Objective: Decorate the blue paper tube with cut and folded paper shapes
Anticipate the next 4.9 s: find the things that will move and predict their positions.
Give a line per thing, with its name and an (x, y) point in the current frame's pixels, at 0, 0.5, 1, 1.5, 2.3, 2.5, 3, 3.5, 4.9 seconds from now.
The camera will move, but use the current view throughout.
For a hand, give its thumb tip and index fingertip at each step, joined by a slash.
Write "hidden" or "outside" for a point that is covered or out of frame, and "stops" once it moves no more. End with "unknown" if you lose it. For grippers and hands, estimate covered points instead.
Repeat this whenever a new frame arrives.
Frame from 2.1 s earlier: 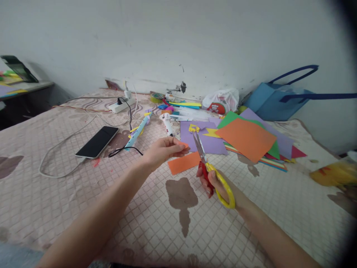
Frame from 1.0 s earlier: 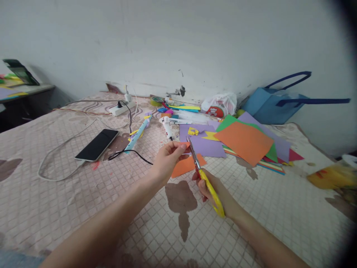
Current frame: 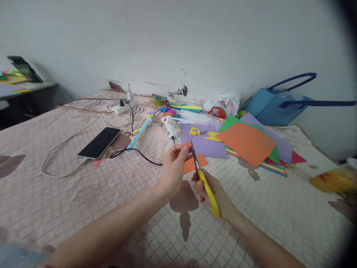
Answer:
scissors with red and yellow handles: (201, 174) (201, 175) (202, 175) (204, 175) (204, 176) (204, 176) (204, 175) (228, 162) (232, 163)
small folded orange paper piece: (188, 145) (188, 146) (188, 146) (188, 146) (186, 147) (185, 148) (182, 151) (190, 164) (201, 180)
left hand: (189, 146)/(188, 151) (189, 146)/(187, 151) (188, 146)/(187, 151) (189, 145)/(188, 150) (187, 146)/(184, 150) (186, 148)/(183, 150) (185, 150)/(181, 153) (194, 166)/(189, 167) (204, 183)/(199, 180)
right hand: (195, 177)/(196, 183) (194, 178)/(199, 185) (193, 180)/(203, 186) (196, 183)/(205, 186) (198, 186)/(206, 187) (200, 187)/(208, 189) (202, 181)/(207, 187) (228, 167)/(233, 161) (203, 182)/(202, 182)

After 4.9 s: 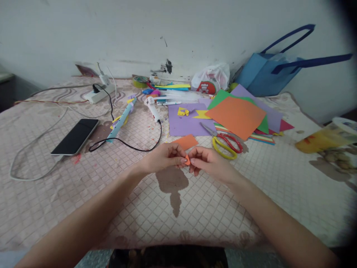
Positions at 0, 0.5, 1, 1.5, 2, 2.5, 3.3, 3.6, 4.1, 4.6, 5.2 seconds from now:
small folded orange paper piece: (187, 160) (189, 158) (186, 159) (184, 156) (175, 156) (175, 157) stops
left hand: (189, 162)/(186, 160) (191, 159)/(185, 163) (188, 156)/(185, 158) (186, 155)/(182, 154) (176, 153)/(175, 152) (176, 155)/(175, 153) stops
right hand: (189, 161)/(188, 162) (188, 160)/(190, 163) (187, 157)/(190, 162) (189, 149)/(189, 157) (175, 153)/(177, 152) (178, 156)/(178, 155) (178, 160)/(178, 159) (180, 158)/(178, 156) stops

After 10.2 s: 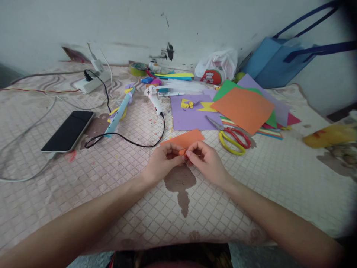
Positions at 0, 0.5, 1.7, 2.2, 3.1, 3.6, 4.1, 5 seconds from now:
small folded orange paper piece: (183, 153) (182, 152) (182, 152) (188, 156) (189, 163) (189, 167) (190, 168) (187, 163)
left hand: (188, 158)/(184, 153) (188, 157)/(183, 151) (187, 156)/(182, 150) (187, 156)/(188, 155) (189, 160)/(189, 158) (190, 165)/(189, 162) (190, 171)/(190, 168) (190, 164)/(184, 163)
right hand: (187, 153)/(189, 155) (186, 152)/(189, 151) (185, 151)/(188, 154) (188, 156)/(193, 158) (191, 165)/(193, 163) (192, 167)/(194, 166) (190, 167)/(193, 166) (187, 162)/(190, 163)

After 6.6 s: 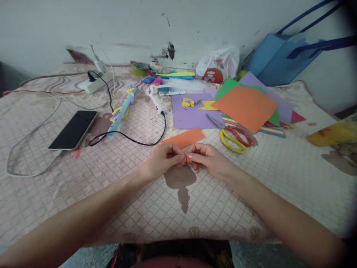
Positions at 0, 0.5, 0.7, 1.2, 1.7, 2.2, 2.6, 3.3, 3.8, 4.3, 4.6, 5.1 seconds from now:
left hand: (188, 158)/(183, 158) (187, 159)/(183, 159) (187, 157)/(181, 153) (185, 156)/(180, 149) (186, 157)/(182, 150) (186, 158)/(182, 151) (186, 159)/(183, 152) (186, 157)/(183, 152) (188, 160)/(183, 152) (188, 161)/(184, 150) (188, 159)/(183, 148) (183, 150)/(184, 147)
right hand: (187, 156)/(189, 158) (186, 155)/(188, 158) (186, 155)/(189, 158) (183, 159)/(188, 161) (184, 159)/(190, 160) (186, 154)/(190, 159) (185, 153)/(188, 159) (186, 154)/(189, 154) (185, 154)/(189, 156) (185, 154)/(186, 150) (185, 155)/(187, 155) (193, 154)/(185, 156)

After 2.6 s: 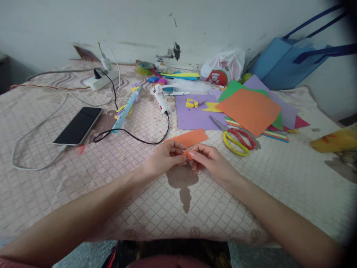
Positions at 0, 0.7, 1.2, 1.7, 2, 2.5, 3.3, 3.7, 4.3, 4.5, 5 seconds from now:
left hand: (190, 159)/(186, 152) (190, 157)/(186, 152) (191, 160)/(186, 152) (192, 161)/(187, 150) (192, 159)/(187, 148) (187, 150)/(187, 147) (185, 149)/(184, 148) (186, 152)/(183, 148) (190, 156)/(188, 151) stops
right hand: (189, 153)/(192, 159) (190, 154)/(192, 154) (189, 154)/(192, 156) (189, 154)/(190, 150) (189, 155)/(190, 155) (197, 154)/(189, 156) (191, 158)/(184, 158) (191, 158)/(184, 161) (190, 154)/(190, 155) stops

